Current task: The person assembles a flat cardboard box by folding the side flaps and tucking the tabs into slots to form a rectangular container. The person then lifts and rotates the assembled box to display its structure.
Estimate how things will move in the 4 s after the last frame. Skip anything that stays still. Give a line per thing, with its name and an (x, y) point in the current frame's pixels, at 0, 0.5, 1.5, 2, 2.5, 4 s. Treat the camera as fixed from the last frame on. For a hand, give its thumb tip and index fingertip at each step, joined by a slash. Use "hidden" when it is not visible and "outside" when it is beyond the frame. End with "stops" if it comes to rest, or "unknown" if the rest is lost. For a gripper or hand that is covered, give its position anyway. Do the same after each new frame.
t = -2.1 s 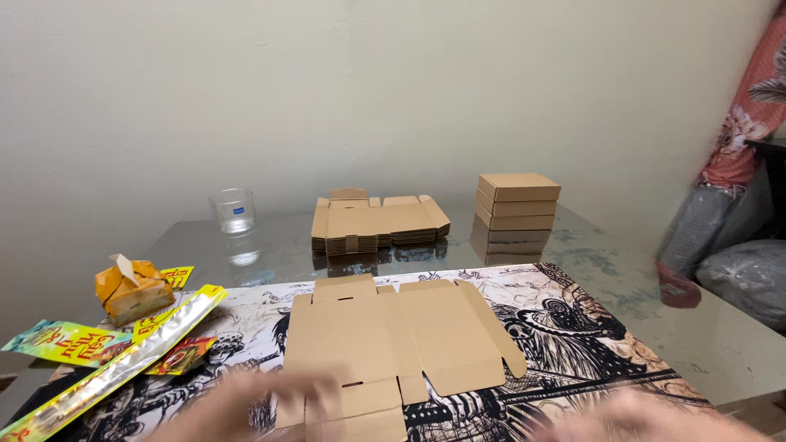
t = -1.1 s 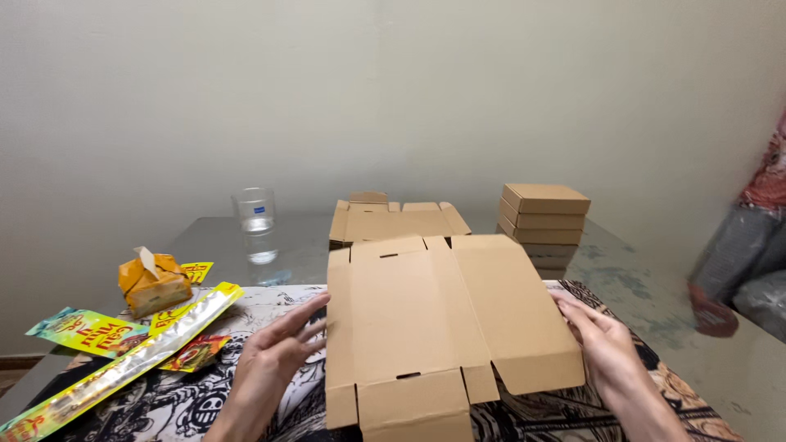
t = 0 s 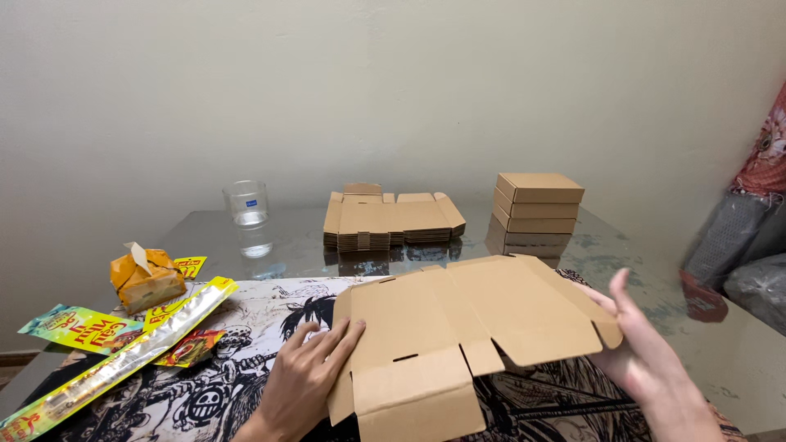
flat brown cardboard box blank: (450, 319) (375, 293) (399, 286) (397, 265) (393, 244) (398, 238)
left hand: (342, 363)/(360, 328) (337, 325)/(338, 322) (342, 346)/(349, 338) (352, 328)/(335, 331) (353, 329)/(344, 321) (369, 333)/(357, 331)
right hand: (618, 272)/(556, 288) (495, 330)/(489, 313) (476, 361)/(481, 317) (486, 322)/(512, 310) (458, 317)/(458, 320) (465, 315)/(471, 319)

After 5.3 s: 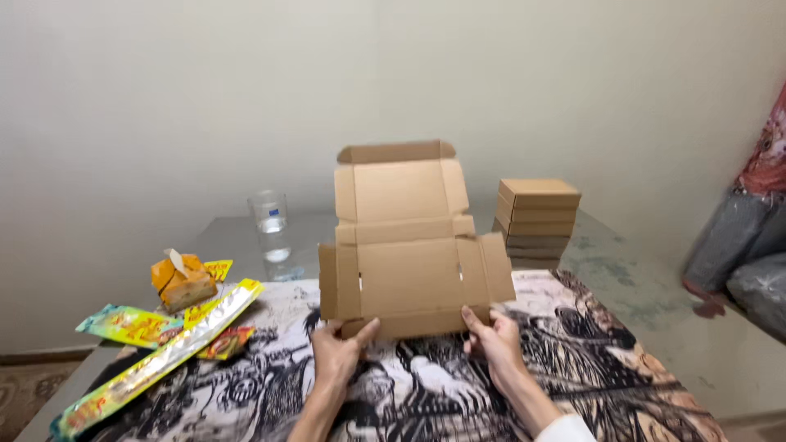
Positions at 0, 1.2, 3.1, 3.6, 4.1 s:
flat brown cardboard box blank: (408, 243) (413, 251) (435, 263) stops
left hand: (381, 325)/(370, 322) (379, 345)/(376, 336) unknown
right hand: (464, 313)/(468, 318) (479, 332)/(480, 328) (490, 324)/(501, 331) stops

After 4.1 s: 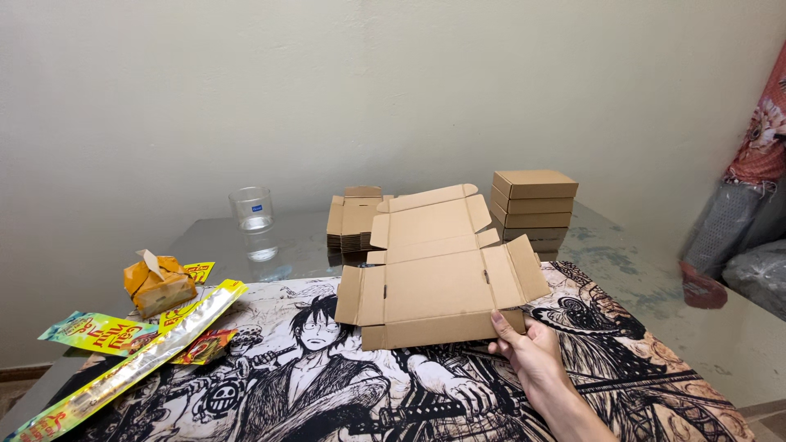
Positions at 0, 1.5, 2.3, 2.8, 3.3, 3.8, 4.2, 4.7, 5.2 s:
flat brown cardboard box blank: (432, 258) (408, 249) (413, 239) (419, 234) (413, 236) (415, 242) (406, 237) stops
right hand: (493, 321)/(501, 325) (486, 322)/(489, 316) (488, 324)/(518, 319) (488, 325)/(485, 325) (489, 322)/(504, 325) (495, 321)/(500, 324) (490, 320)/(497, 320) (488, 328)/(502, 326) (484, 319)/(488, 320)

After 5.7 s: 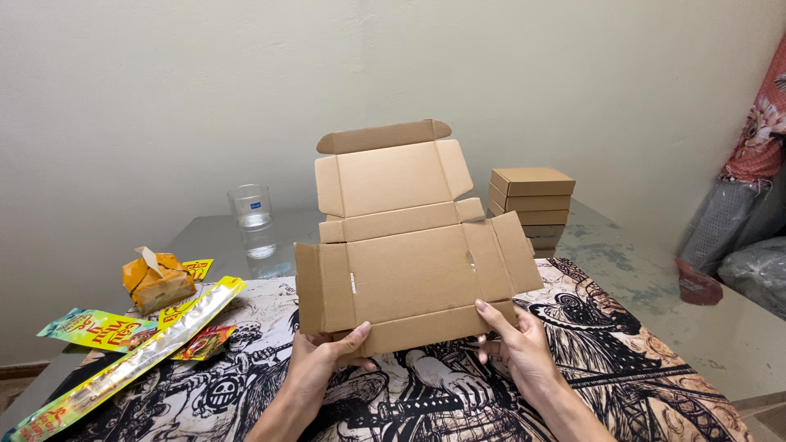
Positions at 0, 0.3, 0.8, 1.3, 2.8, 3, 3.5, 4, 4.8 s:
flat brown cardboard box blank: (404, 232) (404, 234) (408, 234) (408, 235) (422, 254) (426, 246) (433, 245) (442, 238) (403, 267)
left hand: (370, 334)/(363, 319) (368, 333)/(367, 326) (371, 334)/(368, 320) (371, 334)/(370, 325) (368, 326)/(369, 333) (376, 331)/(373, 339) (365, 323)/(379, 328) (386, 338)/(396, 341) (373, 332)/(371, 345)
right hand: (481, 313)/(486, 311) (481, 313)/(485, 309) (478, 316)/(492, 309) (477, 315)/(480, 313) (491, 312)/(494, 306) (487, 313)/(489, 311) (481, 317)/(489, 326) (468, 329)/(466, 334) (473, 324)/(469, 311)

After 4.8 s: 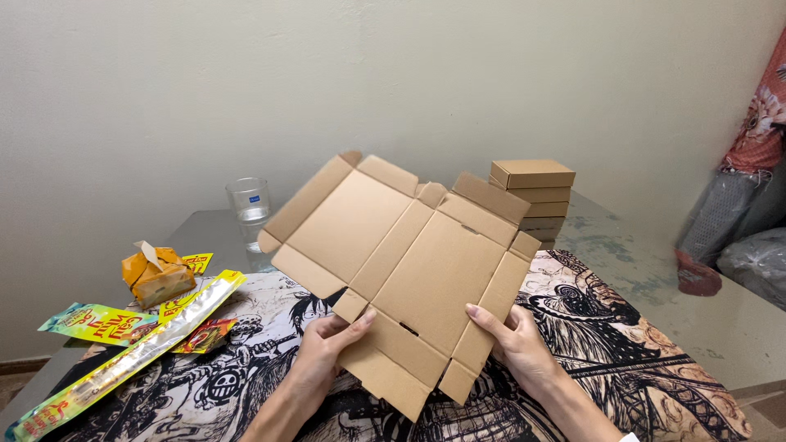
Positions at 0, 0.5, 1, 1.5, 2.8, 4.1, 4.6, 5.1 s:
flat brown cardboard box blank: (403, 259) (388, 273) (384, 272) (380, 268) (354, 265) (363, 271) (364, 275) (339, 271)
left hand: (373, 324)/(371, 337) (371, 323)/(367, 309) (376, 325)/(368, 308) (379, 328)/(370, 310) (381, 327)/(379, 334) (391, 338)/(383, 326) (396, 341)/(401, 329) (392, 331)/(384, 321)
right hand: (473, 315)/(469, 302) (466, 323)/(457, 312) (466, 325)/(458, 317) (461, 327)/(452, 324) (472, 312)/(475, 325) (449, 339)/(442, 332) (450, 338)/(442, 331) (453, 334)/(445, 336)

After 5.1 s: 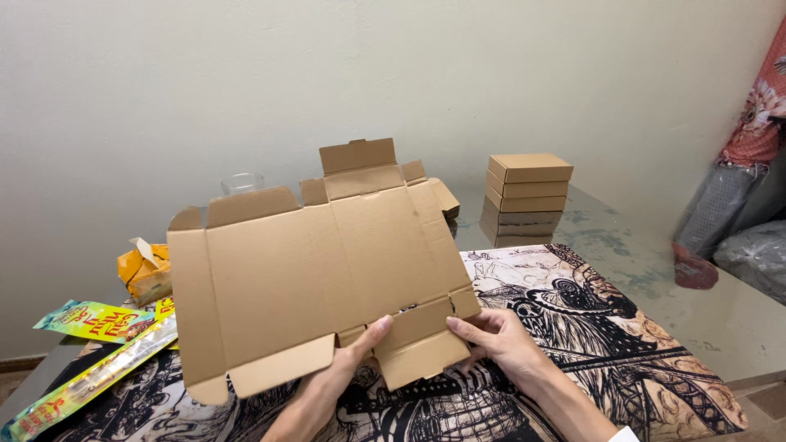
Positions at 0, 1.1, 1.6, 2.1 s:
left hand: (390, 326)/(381, 316) (406, 350)/(384, 323) (410, 356)/(384, 328) (404, 351)/(402, 326)
right hand: (451, 329)/(444, 331) (454, 323)/(443, 326) (450, 337)/(443, 324) (442, 345)/(435, 335)

